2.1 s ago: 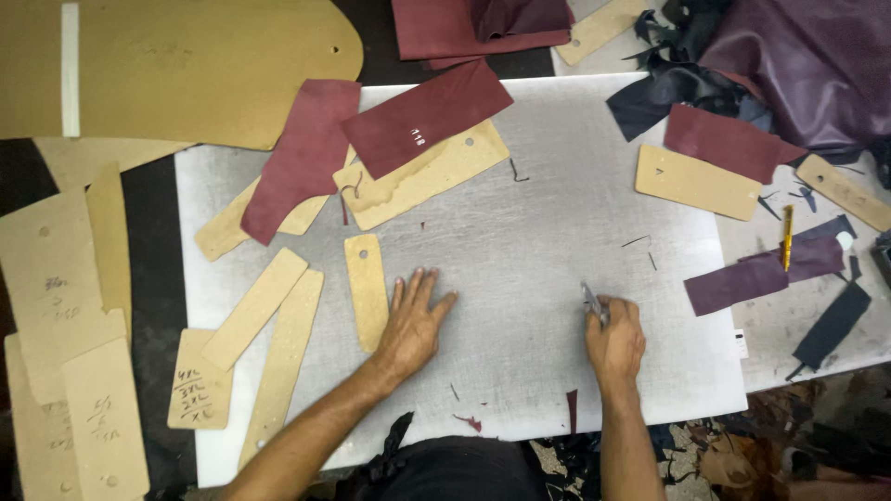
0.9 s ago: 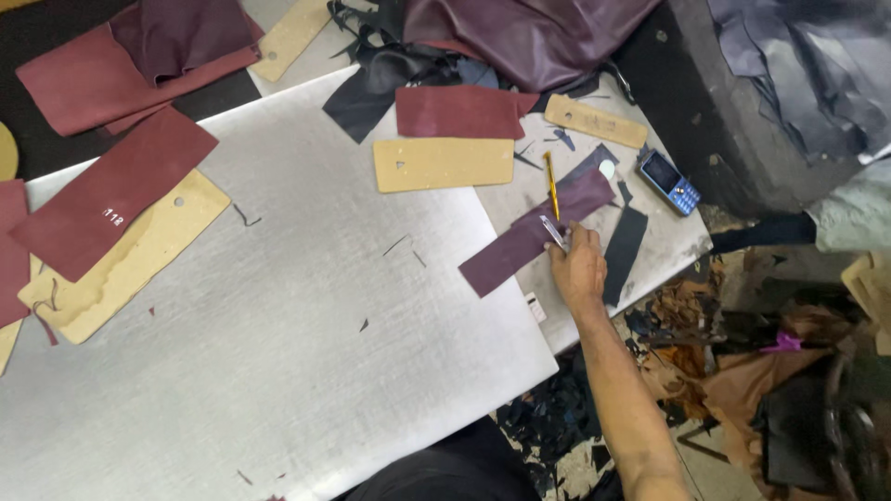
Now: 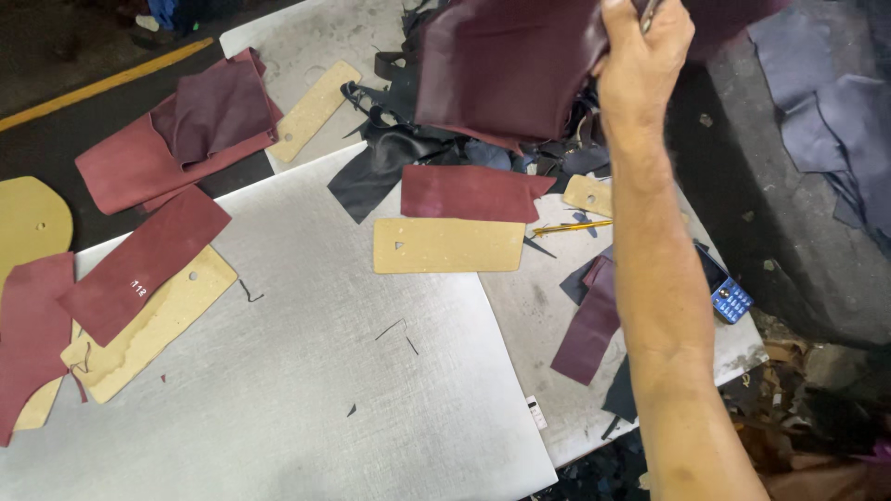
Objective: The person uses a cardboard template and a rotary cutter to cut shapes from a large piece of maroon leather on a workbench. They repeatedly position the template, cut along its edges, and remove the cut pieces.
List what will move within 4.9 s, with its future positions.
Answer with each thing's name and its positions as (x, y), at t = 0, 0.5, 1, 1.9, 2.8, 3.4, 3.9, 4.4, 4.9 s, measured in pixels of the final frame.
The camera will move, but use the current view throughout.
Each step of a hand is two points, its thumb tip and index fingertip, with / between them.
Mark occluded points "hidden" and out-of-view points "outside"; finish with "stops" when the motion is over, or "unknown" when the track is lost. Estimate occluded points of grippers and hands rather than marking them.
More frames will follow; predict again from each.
large maroon leather hide: (522, 63) (238, 320) (233, 442) (285, 430) (256, 408) stops
silver metal cutting knife: (649, 14) (232, 473) (359, 402) (438, 358) (659, 216) (636, 168) (638, 161) (537, 336) (673, 174)
left hand: (323, 440)/(303, 401) (293, 336)/(278, 311) outside (132, 482)/(116, 482) (397, 378)/(364, 328) (437, 326)/(407, 280) (438, 318)/(406, 273) (443, 321)/(412, 274) (558, 445)/(543, 379)
right hand: (614, 2)/(619, 40) (185, 428)/(171, 418) (336, 472)/(332, 493) (429, 367)/(435, 358) (727, 235)/(668, 173) (696, 170)/(646, 118) (687, 157)/(639, 116) (507, 350)/(499, 353) (701, 148)/(721, 96)

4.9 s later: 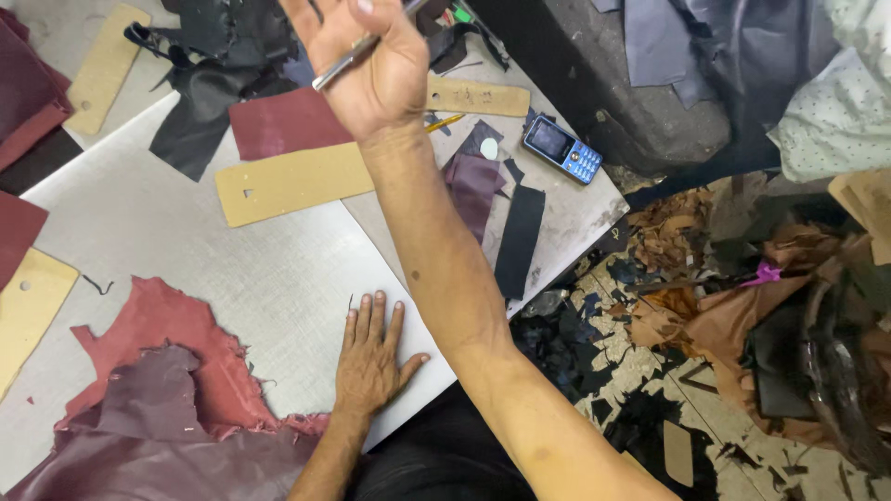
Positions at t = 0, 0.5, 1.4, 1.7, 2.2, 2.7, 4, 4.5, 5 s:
large maroon leather hide: (160, 417) (160, 417) (160, 417) (160, 417) (160, 417) (160, 417) (191, 334) (226, 363) (227, 386)
silver metal cutting knife: (359, 50) (438, 194) (534, 237) (533, 231) (537, 228) (544, 228) (426, 304) (420, 283) (433, 317)
left hand: (429, 355)/(398, 301) (433, 349)/(401, 297) (349, 278)/(312, 239) (350, 276)/(313, 235) (351, 277)/(307, 235) (340, 271)/(298, 232) (247, 407)/(224, 368) (122, 496)/outside outside/(114, 491)
right hand: (365, 10)/outside (433, 198)/(429, 127) (552, 194)/(540, 159) (547, 186)/(546, 139) (547, 199)/(555, 150) (554, 214)/(561, 172) (401, 337)/(410, 319) (346, 331)/(369, 309) (334, 368)/(353, 355)

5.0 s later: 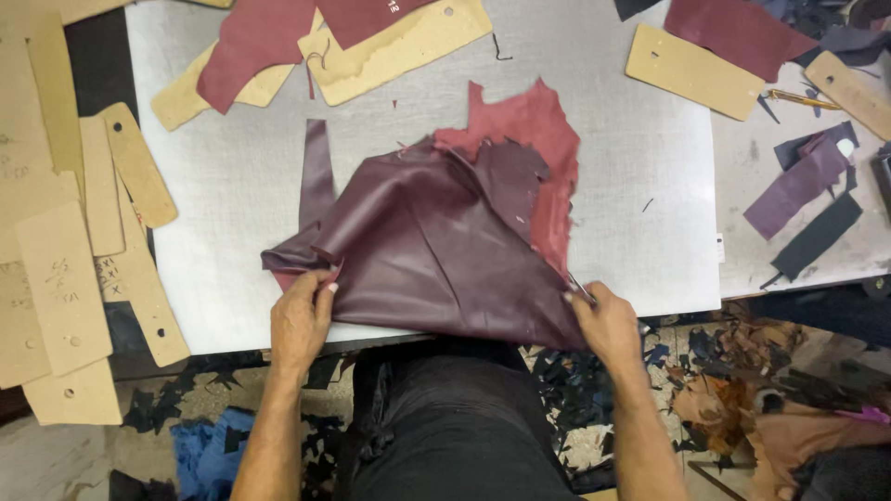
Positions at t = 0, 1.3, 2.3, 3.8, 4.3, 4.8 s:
large maroon leather hide: (439, 237) (602, 322) (506, 197) (424, 216) (417, 234) (401, 228)
silver metal cutting knife: (579, 288) (703, 132) stops
left hand: (332, 280)/(328, 267) (576, 478)/(593, 448) (263, 114)/(252, 119) (146, 310)/(135, 315) (106, 259)/(93, 236) (423, 220)/(399, 171)
right hand: (567, 288)/(579, 286) (621, 499)/(612, 477) (610, 89)/(623, 53) (639, 262)/(637, 280) (552, 338)/(566, 341) (498, 181)/(516, 124)

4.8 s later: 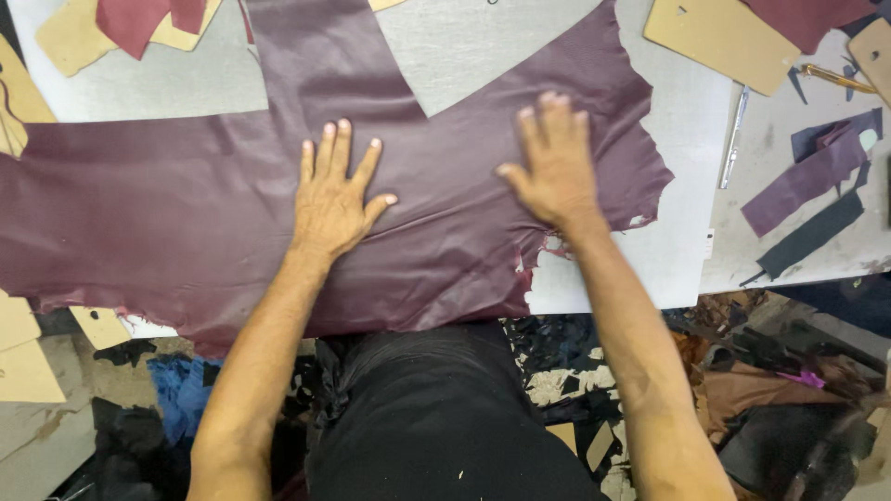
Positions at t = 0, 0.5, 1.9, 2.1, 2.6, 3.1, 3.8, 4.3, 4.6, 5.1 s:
large maroon leather hide: (376, 202) (379, 198) (429, 156) (413, 157) (385, 172) (392, 158) (402, 145) (406, 162) (408, 162) (411, 150)
left hand: (399, 198)/(377, 137) (370, 144)/(337, 80) (280, 164)/(234, 108) (199, 142)/(145, 94) (198, 151)/(152, 107) (235, 141)/(177, 86) (73, 178)/(33, 151) (93, 198)/(68, 171) (94, 191)/(67, 169) (103, 186)/(66, 171)
right hand: (490, 165)/(522, 99) (553, 119)/(578, 75) (514, 136)/(556, 79) (520, 128)/(558, 72) (266, 289)/(275, 223) (525, 196)/(576, 166) (532, 186)/(584, 158) (534, 180)/(582, 150) (534, 176)/(583, 147) (530, 186)/(584, 151)

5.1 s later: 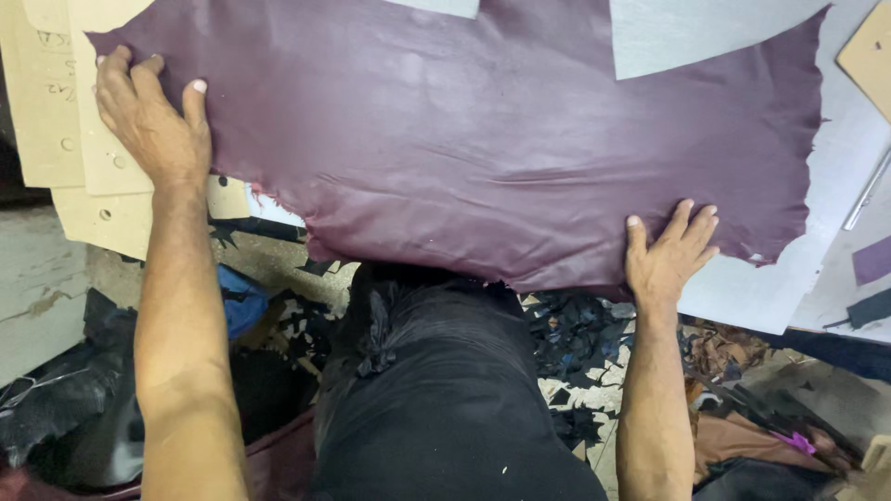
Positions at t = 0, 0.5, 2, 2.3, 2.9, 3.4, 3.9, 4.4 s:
large maroon leather hide: (480, 139) (418, 120) (444, 106) (440, 107) (453, 99) (453, 99) (453, 99) (488, 121)
left hand: (193, 94)/(157, 66) (491, 159)/(477, 95) outside outside (649, 141)/(636, 96) (624, 319)/(616, 281) (327, 216)/(305, 215) (352, 221)/(345, 209)
right hand: (630, 218)/(690, 200) (501, 191)/(513, 127) (687, 10)/outside (685, 11)/outside (698, 3)/outside (729, 13)/outside (865, 26)/outside (769, 209)/(798, 200)

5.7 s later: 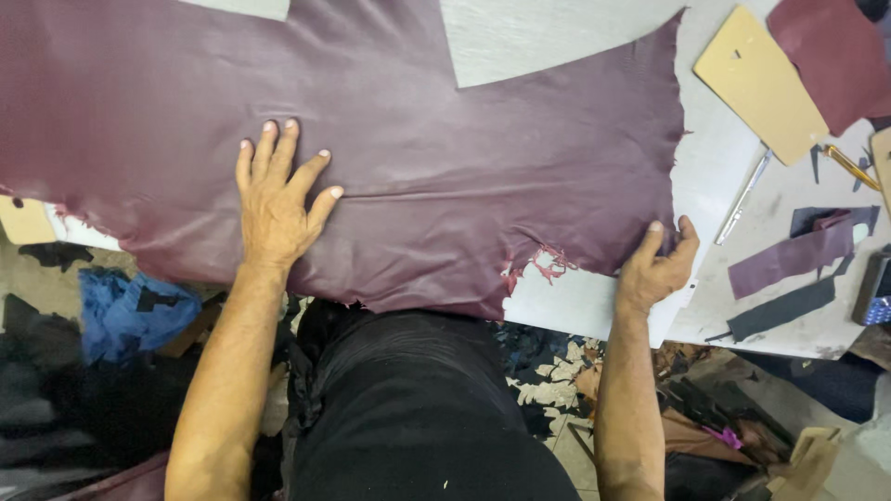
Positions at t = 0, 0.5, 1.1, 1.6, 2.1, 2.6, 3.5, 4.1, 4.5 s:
large maroon leather hide: (376, 153) (378, 158) (409, 146) (398, 146) (371, 137) (250, 182) (216, 149) (335, 138) (314, 147)
left hand: (346, 194)/(326, 151) (408, 215)/(356, 134) (275, 151)/(230, 75) (222, 142)/(149, 66) (132, 171)/(87, 177) (12, 192)/outside outside (269, 170)/(221, 109) (266, 175)/(219, 113)
right hand: (658, 229)/(685, 221) (663, 237)/(699, 223) (663, 240)/(689, 233) (688, 208)/(706, 214) (710, 248)/(725, 256) (454, 389)/(463, 390) (614, 208)/(620, 202) (652, 229)/(662, 227) (653, 210)/(674, 202)

